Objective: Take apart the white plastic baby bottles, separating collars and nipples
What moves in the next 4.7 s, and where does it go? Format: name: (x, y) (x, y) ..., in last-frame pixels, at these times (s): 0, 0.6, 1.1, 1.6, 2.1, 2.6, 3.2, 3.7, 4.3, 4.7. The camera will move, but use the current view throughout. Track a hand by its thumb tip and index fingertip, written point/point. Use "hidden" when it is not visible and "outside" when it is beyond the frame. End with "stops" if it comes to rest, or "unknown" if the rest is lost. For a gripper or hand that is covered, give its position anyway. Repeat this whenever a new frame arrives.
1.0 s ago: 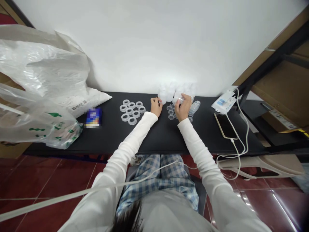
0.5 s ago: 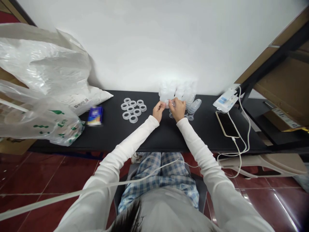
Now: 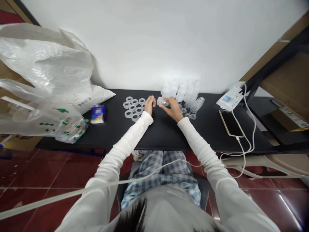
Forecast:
clear dome bottle cap: (164, 102) (167, 103) (164, 102) (161, 106) (164, 103) (164, 110) (214, 97) (204, 99) stops
white screw collar ring: (160, 102) (163, 103) (160, 102) (158, 106) (160, 103) (161, 110) (160, 107) (159, 102) (164, 107) (159, 109)
clear silicone nipple: (163, 102) (165, 103) (162, 102) (160, 106) (162, 103) (163, 110) (161, 106) (161, 102) (166, 107) (164, 109)
left hand: (153, 93)/(153, 102) (163, 100)/(161, 105) (160, 95)/(155, 104) (162, 99)/(157, 104) (161, 96)/(156, 104) (163, 103)/(159, 107) (161, 99)/(158, 105) (158, 97)/(157, 102) (166, 103)/(161, 104) (160, 101)/(159, 107)
right hand: (159, 107)/(161, 101) (166, 100)/(169, 105) (161, 106)/(161, 102) (163, 110)/(157, 108) (162, 109)/(161, 101) (169, 111)/(161, 112) (208, 93)/(220, 89) (201, 95)/(207, 94) (167, 110)/(166, 107) (167, 111)/(162, 111)

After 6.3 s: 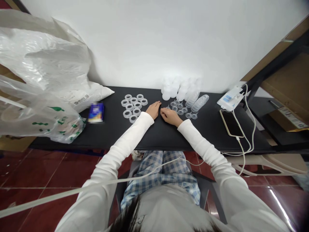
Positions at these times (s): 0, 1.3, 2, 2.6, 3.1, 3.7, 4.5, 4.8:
white screw collar ring: (144, 102) (157, 103) (159, 101) (160, 103) (160, 102) (165, 101) (163, 104) (162, 103)
clear silicone nipple: (173, 104) (168, 106) (167, 105) (163, 105) (161, 103) (166, 102) (163, 105) (162, 105)
left hand: (157, 109)/(162, 104) (158, 108)/(163, 103) (156, 98)/(156, 100) (161, 98)/(161, 99) (158, 96)/(158, 99) (164, 100)/(165, 98) (166, 103)/(162, 103) (164, 102)/(161, 102)
right hand: (162, 113)/(161, 116) (167, 109)/(166, 110) (169, 104)/(167, 101) (163, 104)/(163, 102) (164, 103)/(164, 102) (164, 101)/(166, 97) (163, 103)/(164, 104) (163, 103)/(164, 103)

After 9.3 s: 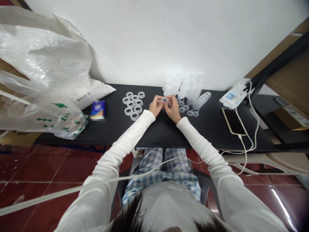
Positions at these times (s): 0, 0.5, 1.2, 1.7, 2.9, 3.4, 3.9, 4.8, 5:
white plastic bottle body: (168, 88) (168, 88) (168, 88) (168, 88) (167, 89) (156, 94) (155, 97) (157, 102) (156, 101)
white screw collar ring: (165, 101) (165, 101) (165, 100) (164, 101) (175, 96) (172, 94) (169, 97) (166, 102) (165, 101)
clear silicone nipple: (165, 101) (165, 101) (165, 101) (165, 103) (177, 97) (175, 96) (173, 97) (170, 102) (169, 101)
left hand: (166, 101)/(163, 99) (167, 101)/(163, 100) (167, 101)/(162, 101) (167, 100)/(162, 102) (171, 95)/(165, 90) (156, 100)/(152, 92) (156, 102)/(151, 95) (152, 92)/(152, 100) (152, 92)/(150, 100)
right hand: (163, 101)/(165, 99) (164, 101)/(165, 100) (164, 101)/(166, 99) (166, 100)/(166, 99) (173, 96)/(175, 94) (174, 96)/(172, 94) (173, 99)/(171, 96) (169, 102)/(166, 105) (169, 102)/(165, 102)

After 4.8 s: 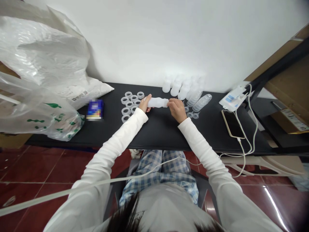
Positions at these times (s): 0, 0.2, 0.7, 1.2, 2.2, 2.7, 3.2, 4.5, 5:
clear dome bottle cap: (208, 99) (208, 99) (208, 99) (208, 99) (208, 99) (208, 99) (207, 98) (174, 105) (174, 104)
left hand: (152, 92)/(152, 100) (152, 93)/(150, 100) (154, 94)/(151, 98) (152, 93)/(151, 97) (154, 96)/(153, 99) (157, 101)/(154, 97) (149, 95)/(149, 94) (158, 100)/(155, 99) (160, 99)/(157, 97)
right hand: (169, 104)/(166, 106) (169, 103)/(165, 103) (169, 103)/(168, 96) (165, 107)/(166, 100) (164, 109)/(166, 100) (167, 107)/(167, 102) (205, 94)/(209, 92) (175, 98)/(172, 103) (172, 99)/(171, 100)

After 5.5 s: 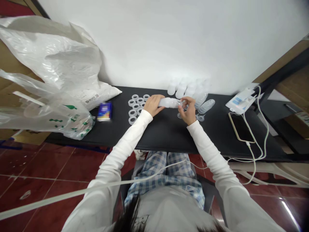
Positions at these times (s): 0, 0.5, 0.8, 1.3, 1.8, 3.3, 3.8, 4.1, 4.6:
white plastic bottle body: (167, 102) (145, 86) (146, 85) (146, 88) stops
clear dome bottle cap: (182, 104) (143, 76) stops
white screw collar ring: (178, 103) (144, 80) stops
clear silicone nipple: (182, 104) (143, 75) stops
white screw collar ring: (146, 97) (146, 97) (153, 99) (163, 102) (163, 101) (165, 105) stops
clear silicone nipple: (180, 115) (179, 115) (179, 115) (179, 112) (168, 104) (166, 106) (165, 108) (165, 107) (166, 105)
left hand: (165, 107)/(164, 99) (148, 88)/(142, 85) (150, 92)/(143, 88) (165, 106)/(164, 102) (160, 96)/(156, 100) (169, 102)/(163, 103) (169, 103)/(164, 104) (169, 104)/(164, 104) (167, 105)/(162, 102)
right hand: (178, 105)/(181, 98) (175, 115)/(177, 118) (177, 115)/(177, 114) (180, 112)/(176, 111) (169, 103)/(168, 101) (165, 103)/(166, 103) (165, 103)/(167, 106) (165, 103)/(167, 106) (165, 103)/(167, 102)

